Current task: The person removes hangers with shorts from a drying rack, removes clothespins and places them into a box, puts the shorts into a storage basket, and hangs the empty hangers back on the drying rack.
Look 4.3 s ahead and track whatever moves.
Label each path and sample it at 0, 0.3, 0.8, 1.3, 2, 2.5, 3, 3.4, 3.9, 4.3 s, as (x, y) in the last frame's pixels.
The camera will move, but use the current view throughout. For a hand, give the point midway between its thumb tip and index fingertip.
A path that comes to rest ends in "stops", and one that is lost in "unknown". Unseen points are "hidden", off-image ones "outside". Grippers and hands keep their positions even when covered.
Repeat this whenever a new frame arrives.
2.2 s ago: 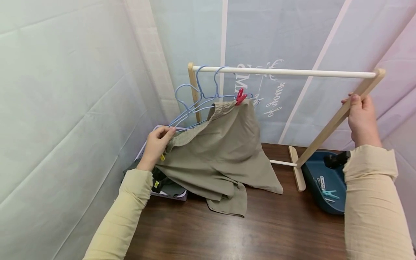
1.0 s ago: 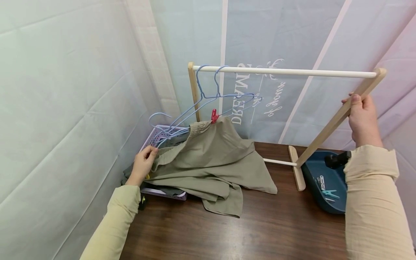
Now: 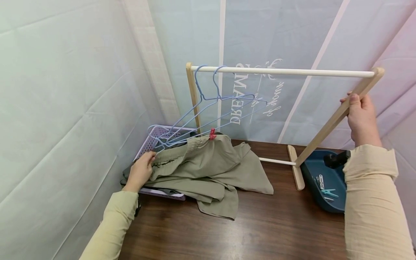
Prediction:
olive green shorts: (203, 170) (201, 168) (200, 169) (200, 169) (201, 169) (199, 167) (196, 170) (196, 170) (195, 168) (194, 165)
light blue wire hanger: (164, 142) (159, 147) (158, 146) (159, 144) (165, 143) (156, 139) (157, 142) (153, 142) (150, 140) (143, 137)
red clothespin: (213, 134) (204, 131) (202, 132) (204, 132) (207, 135) (197, 124) (199, 129) (194, 125) (189, 121) (183, 115)
left hand: (156, 158) (152, 160) (151, 161) (153, 159) (156, 157) (149, 156) (149, 158) (146, 158) (143, 156) (140, 155)

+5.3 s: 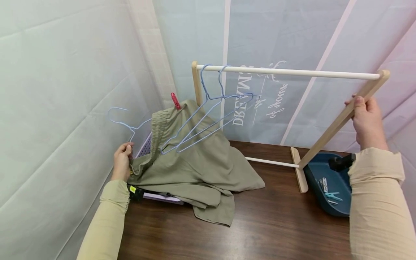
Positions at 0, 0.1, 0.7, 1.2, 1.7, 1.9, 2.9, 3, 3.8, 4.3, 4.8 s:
olive green shorts: (192, 162) (191, 162) (182, 155) (174, 150) (163, 131) (154, 117) (158, 127) (158, 132) (165, 153) (166, 156) (167, 159)
light blue wire hanger: (134, 130) (133, 129) (123, 118) (114, 112) (98, 101) (85, 96) (106, 106) (109, 111) (134, 128) (139, 133) (145, 139)
red clothespin: (176, 101) (174, 99) (167, 85) (150, 71) (125, 45) (106, 30) (136, 54) (139, 62) (174, 102) (181, 109) (186, 118)
yellow clothespin: hidden hidden hidden (122, 165) (120, 155) (118, 152) (119, 158) (118, 161) (100, 175) (103, 176) (107, 180)
left hand: (132, 145) (131, 143) (123, 135) (117, 131) (105, 119) (97, 116) (108, 125) (111, 129) (127, 135) (138, 137) (146, 138)

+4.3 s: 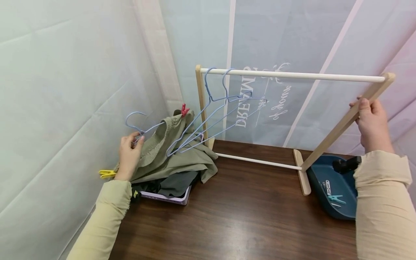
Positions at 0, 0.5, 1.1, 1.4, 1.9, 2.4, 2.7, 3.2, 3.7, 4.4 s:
olive green shorts: (169, 155) (169, 159) (169, 162) (170, 162) (171, 163) stops
light blue wire hanger: (143, 133) (148, 138) (147, 142) (147, 143) (154, 143) (158, 142) stops
red clothespin: (185, 110) (189, 118) (192, 126) (194, 134) (200, 141) (204, 146) (205, 146) (206, 147) (207, 150) (218, 147)
yellow clothespin: (107, 174) (111, 178) (109, 181) (108, 181) (112, 178) (115, 172) stops
left hand: (142, 136) (150, 137) (148, 142) (148, 145) (156, 145) (160, 144) stops
right hand: (366, 95) (366, 96) (384, 100) (365, 111) (293, 133) (234, 150) (219, 148) (211, 142) (211, 144) (223, 143)

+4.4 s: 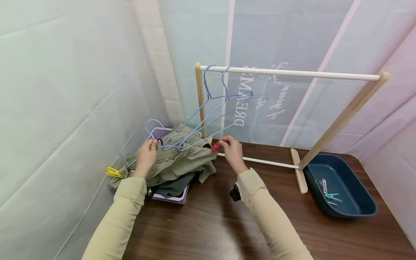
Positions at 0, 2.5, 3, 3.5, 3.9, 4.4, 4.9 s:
light blue wire hanger: (157, 142) (149, 142) (148, 142) (149, 142) (150, 142) (153, 142) (156, 142)
red clothespin: (216, 146) hidden (321, 187) stops

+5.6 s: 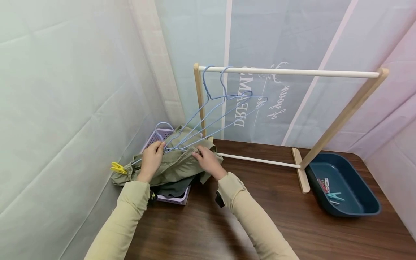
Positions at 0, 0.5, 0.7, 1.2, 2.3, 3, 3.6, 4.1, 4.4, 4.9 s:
olive green shorts: (174, 163) (172, 165) (170, 164) (167, 165) (164, 158) (163, 158) (161, 159) (166, 167) (168, 169) (169, 170)
light blue wire hanger: (164, 144) (169, 142) (170, 141) (170, 140) (161, 127) (152, 124) (152, 121) (163, 123) (168, 122) (185, 124)
yellow clothespin: (118, 168) (117, 155) (125, 156) (124, 152) (113, 147) (103, 153) (108, 148) (127, 144) (141, 145) (152, 143)
left hand: (164, 148) (139, 135) (114, 138) (120, 155) (113, 151) (104, 157) (108, 152) (130, 153) (143, 154) (153, 153)
right hand: (195, 155) (199, 153) (201, 152) (203, 151) (200, 145) (194, 153) (181, 155) (158, 151) (153, 143) (151, 139)

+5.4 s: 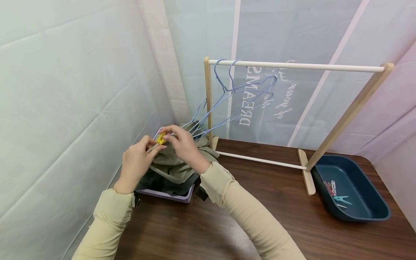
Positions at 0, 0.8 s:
yellow clothespin: (161, 139) (180, 124)
right hand: (163, 134) (189, 117)

